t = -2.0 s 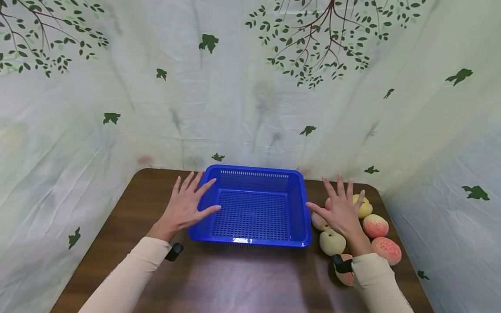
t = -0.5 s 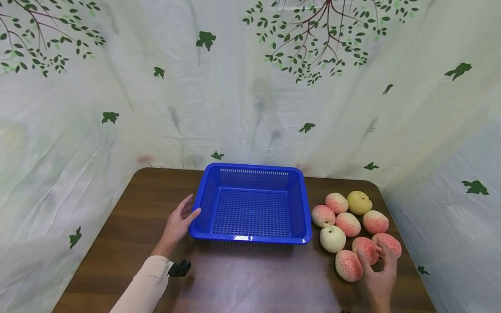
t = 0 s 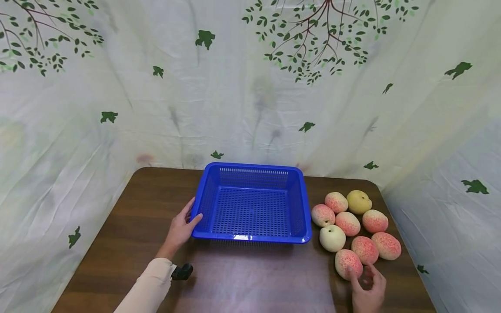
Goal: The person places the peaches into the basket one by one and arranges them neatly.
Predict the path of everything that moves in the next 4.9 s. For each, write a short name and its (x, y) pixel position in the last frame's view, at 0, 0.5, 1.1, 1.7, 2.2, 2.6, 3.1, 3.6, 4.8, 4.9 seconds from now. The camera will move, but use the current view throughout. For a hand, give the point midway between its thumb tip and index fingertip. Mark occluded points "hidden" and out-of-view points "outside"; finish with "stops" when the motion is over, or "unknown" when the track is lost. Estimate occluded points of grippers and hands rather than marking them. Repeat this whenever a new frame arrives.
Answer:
pink speckled peach: (348, 264) (348, 264) (348, 264) (347, 263) (346, 249) (330, 220) (298, 188) (258, 174) (223, 188) (222, 189)
left hand: (191, 206) (190, 205) (193, 209) (201, 234) stops
right hand: (351, 262) (344, 262) (343, 261) (343, 260) (343, 245) (328, 219) (295, 185) (254, 171) (217, 188) (217, 189)

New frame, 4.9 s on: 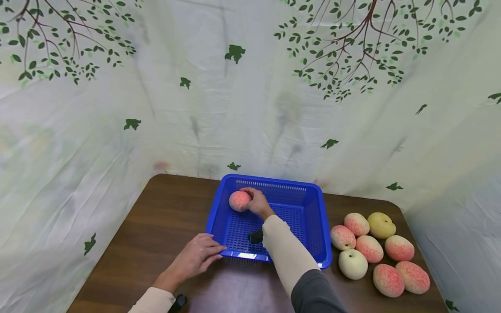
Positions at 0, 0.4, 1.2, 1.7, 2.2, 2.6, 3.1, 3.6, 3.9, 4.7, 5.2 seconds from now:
pink speckled peach: (388, 281) (388, 281) (388, 281) (388, 281) (388, 281) (388, 281) (388, 281) (388, 281) (391, 278) (393, 280) (394, 268)
right hand: (233, 200) (233, 201) (235, 199) (246, 189) (294, 192) (343, 207) (392, 246) (397, 274) (388, 277) (384, 275) (386, 263)

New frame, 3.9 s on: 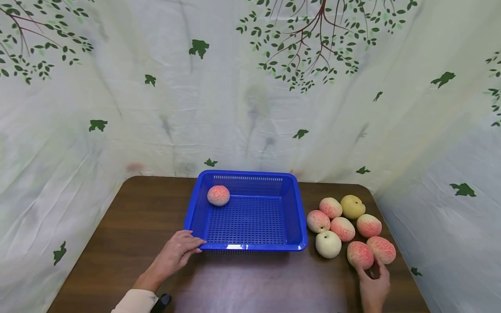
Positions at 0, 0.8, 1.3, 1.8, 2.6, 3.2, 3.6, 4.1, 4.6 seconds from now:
pink speckled peach: (360, 255) (362, 257) (361, 246) (319, 211) (264, 176) (246, 184) (242, 193) stops
right hand: (359, 256) (355, 254) (355, 243) (316, 208) (259, 175) (241, 184) (237, 192) stops

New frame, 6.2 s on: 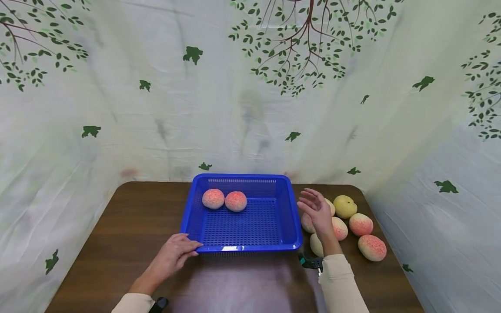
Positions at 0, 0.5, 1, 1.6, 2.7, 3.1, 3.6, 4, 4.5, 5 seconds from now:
pale cream peach: (318, 245) (318, 245) (323, 243) (322, 244) (334, 239) (320, 212) (286, 182) (267, 177) (259, 191) (257, 198)
right hand: (295, 196) (323, 222) (322, 243) (314, 242) (328, 238) (315, 211) (279, 180) (261, 176) (252, 189) (250, 197)

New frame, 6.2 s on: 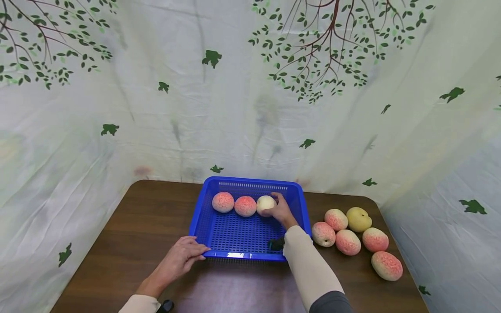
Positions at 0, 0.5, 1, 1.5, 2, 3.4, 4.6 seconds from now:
pink speckled peach: (387, 266) (387, 266) (387, 266) (387, 266) (388, 263) (398, 261) (324, 212)
right hand: (259, 202) (279, 187) (327, 203) (371, 228) (387, 250) (393, 256) (318, 208)

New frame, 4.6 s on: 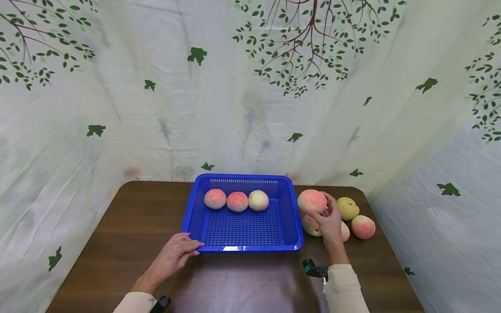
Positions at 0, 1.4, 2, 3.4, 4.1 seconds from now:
pink speckled peach: (312, 203) (216, 205) (212, 217) stops
right hand: (307, 200) (209, 204) (205, 215) (205, 217) (214, 207)

